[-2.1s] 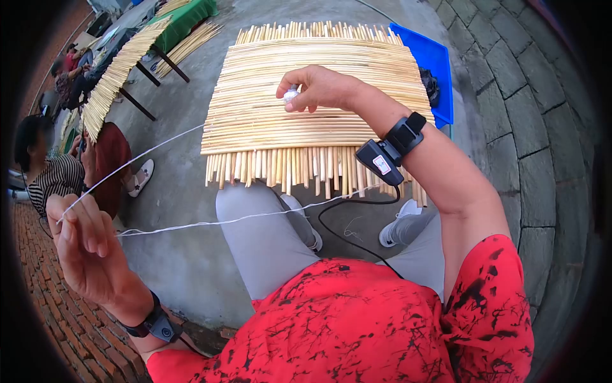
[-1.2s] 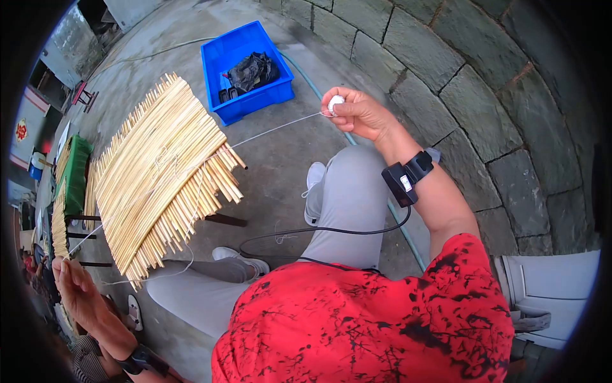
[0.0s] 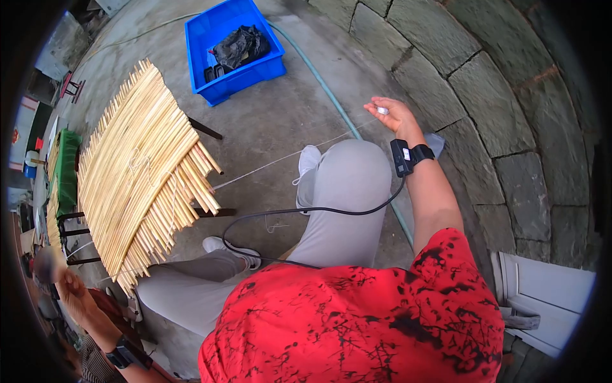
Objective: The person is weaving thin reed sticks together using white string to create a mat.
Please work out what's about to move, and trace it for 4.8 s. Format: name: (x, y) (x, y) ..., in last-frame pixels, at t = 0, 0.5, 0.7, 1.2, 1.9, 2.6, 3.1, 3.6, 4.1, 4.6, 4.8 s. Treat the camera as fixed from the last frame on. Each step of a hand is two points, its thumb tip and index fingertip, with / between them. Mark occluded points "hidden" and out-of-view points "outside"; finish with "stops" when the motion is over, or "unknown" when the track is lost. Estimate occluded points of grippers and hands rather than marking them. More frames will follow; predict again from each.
small ball of white string: (382, 110) (388, 115) (390, 117) (407, 109) (416, 97) (381, 119) stops
red-handled scissors: hidden hidden hidden hidden hidden (354, 201) (350, 188) (344, 203) (313, 280) (203, 291) (210, 292)
length of white string: (258, 169) (261, 155) (228, 170) (189, 192) (163, 231) (288, 139) (270, 146) (208, 177) (182, 226) (170, 240) (175, 249)
left hand: (57, 269)/(60, 269) (49, 276)/(53, 280) (49, 282)/(52, 282) (55, 279)/(56, 280) unknown
right hand: (376, 99)/(374, 99) (385, 101)/(383, 104) (379, 106)/(380, 109) (398, 92)/(397, 99) (418, 86)/(418, 90) (388, 167)/(387, 169) (347, 208)/(353, 204) (367, 199)/(366, 203) (332, 304)/(303, 230) (217, 299)/(216, 262) (236, 296)/(220, 265)

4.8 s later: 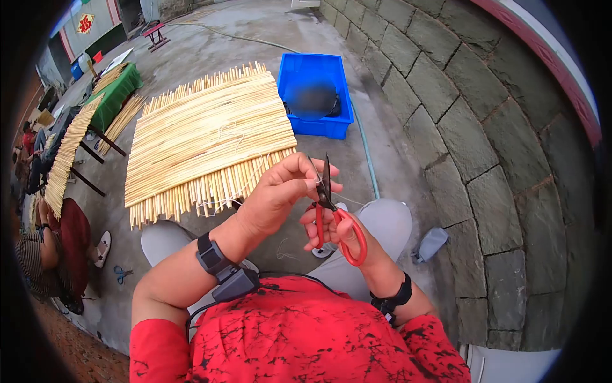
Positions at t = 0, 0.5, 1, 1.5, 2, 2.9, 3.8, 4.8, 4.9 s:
red-handled scissors: (332, 213) (374, 208) (453, 205) hidden hidden hidden hidden hidden hidden
length of white string: (318, 179) (243, 207) (244, 212) (217, 208) (161, 237) (168, 257) (168, 266) (163, 259) (173, 242)
left hand: (315, 183)/(316, 182) (348, 177)/(346, 177) (342, 206)/(341, 207) (172, 203)/(173, 204) (28, 211)/(31, 195) (104, 301)/(105, 303) (86, 326)/(87, 327) (104, 341)/(106, 344) (105, 343)/(107, 345)
right hand: (345, 223)/(306, 221) (396, 218)/(336, 213) (483, 206)/(442, 206) (381, 275)/(380, 280) (381, 276)/(383, 267) (205, 138)/(205, 131) (217, 128)/(219, 125) (239, 83)/(239, 80) (289, 61)/(288, 60)

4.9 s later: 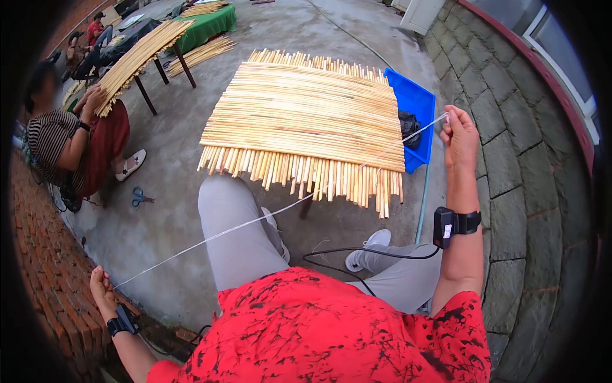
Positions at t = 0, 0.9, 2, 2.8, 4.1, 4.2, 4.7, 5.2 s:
length of white string: (273, 214) (370, 261) (348, 265) (357, 263) (360, 261) (361, 262) (360, 264) (368, 270)
metal sewing needle: hidden (529, 236) (340, 204) (350, 211) (350, 211) (351, 212) (348, 223) (350, 231)
left hand: (98, 267)/(99, 270) (229, 144)/(231, 145) (332, 208)/(331, 207) (342, 210)/(342, 210) (341, 214)/(339, 216) (340, 215)/(338, 216) (342, 224)/(341, 223) (344, 226)/(341, 225)
right hand: (450, 110)/(446, 106) (529, 238)/(524, 238) (345, 219)/(343, 207) (359, 215)/(359, 215) (361, 216)/(360, 193) (357, 221)/(357, 200) (356, 221)/(360, 225) (362, 214)/(359, 219)

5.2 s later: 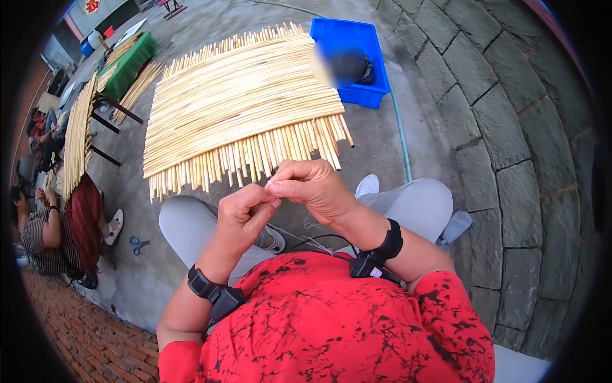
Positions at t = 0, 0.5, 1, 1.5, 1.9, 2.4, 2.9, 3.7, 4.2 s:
length of white string: (316, 243) (312, 241) (301, 243) (269, 254) (252, 255) (261, 261) (256, 262) (231, 181) (239, 182)
metal sewing needle: (280, 207) (290, 213) (287, 206) (280, 211) (260, 217) (251, 224) (246, 222) (121, 149) hidden
left hand: (275, 203)/(271, 203) (283, 204)/(280, 207) (278, 208)/(275, 212) (271, 217)/(273, 218) (244, 229)/(244, 230) (257, 235)/(266, 219) (249, 226)/(248, 230) (112, 139)/(116, 134) (55, 183)/(57, 179)
right hand: (275, 185)/(275, 192) (300, 225)/(301, 228) (294, 214)/(305, 208) (290, 210)/(297, 198) (283, 209)/(284, 208) (262, 223)/(253, 221) (256, 216)/(255, 215) (304, 198)/(303, 212) (434, 170)/(430, 175)

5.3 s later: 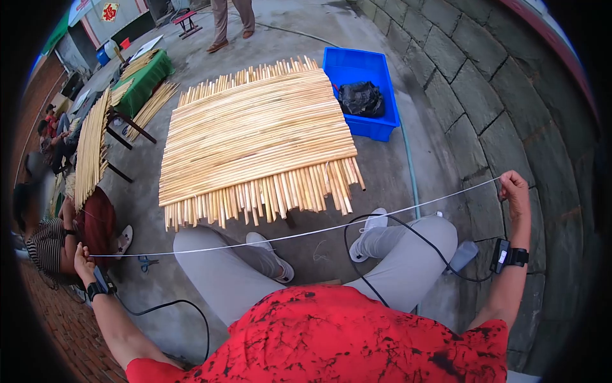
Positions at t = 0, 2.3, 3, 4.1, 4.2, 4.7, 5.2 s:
reed stick mat: (256, 139) hidden (192, 79) (228, 189) (237, 204) (241, 209) (232, 219)
length of white string: (306, 233) hidden (364, 246) (320, 279) (330, 283) hidden hidden

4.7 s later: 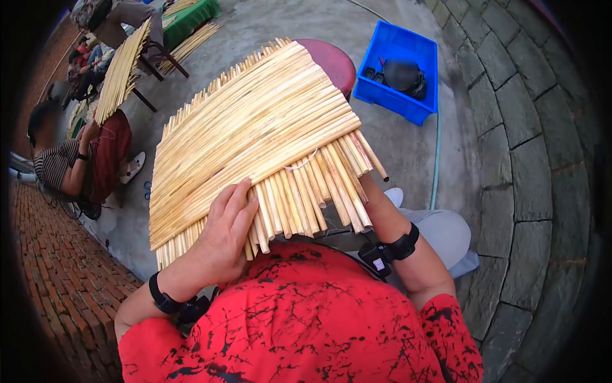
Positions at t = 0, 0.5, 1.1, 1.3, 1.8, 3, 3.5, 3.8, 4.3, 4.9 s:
reed stick mat: (256, 148) (243, 159) (250, 158) (252, 156) (242, 165) (151, 100) (151, 101) (153, 102) (233, 143) (239, 172)
length of white string: hidden hidden hidden hidden hidden (291, 175) (282, 177) (286, 172) (334, 247) hidden
left hand: (239, 241)/(254, 199) (237, 261)/(255, 221) (284, 197)/(288, 192) (286, 202)/(291, 183) (281, 260)/(302, 197) (101, 137)/(107, 64) (103, 133)/(108, 61) (106, 138)/(112, 66) (238, 247)/(264, 175) (261, 270)/(294, 213)
right hand: (338, 150)/(326, 137) (336, 156)/(322, 147) (339, 160)/(325, 153) (339, 157)/(324, 151) (340, 149)/(324, 141) (219, 71)/(212, 77) (199, 64)/(191, 70) (203, 65)/(195, 70) (313, 159)/(300, 158) (327, 209)/(319, 196)

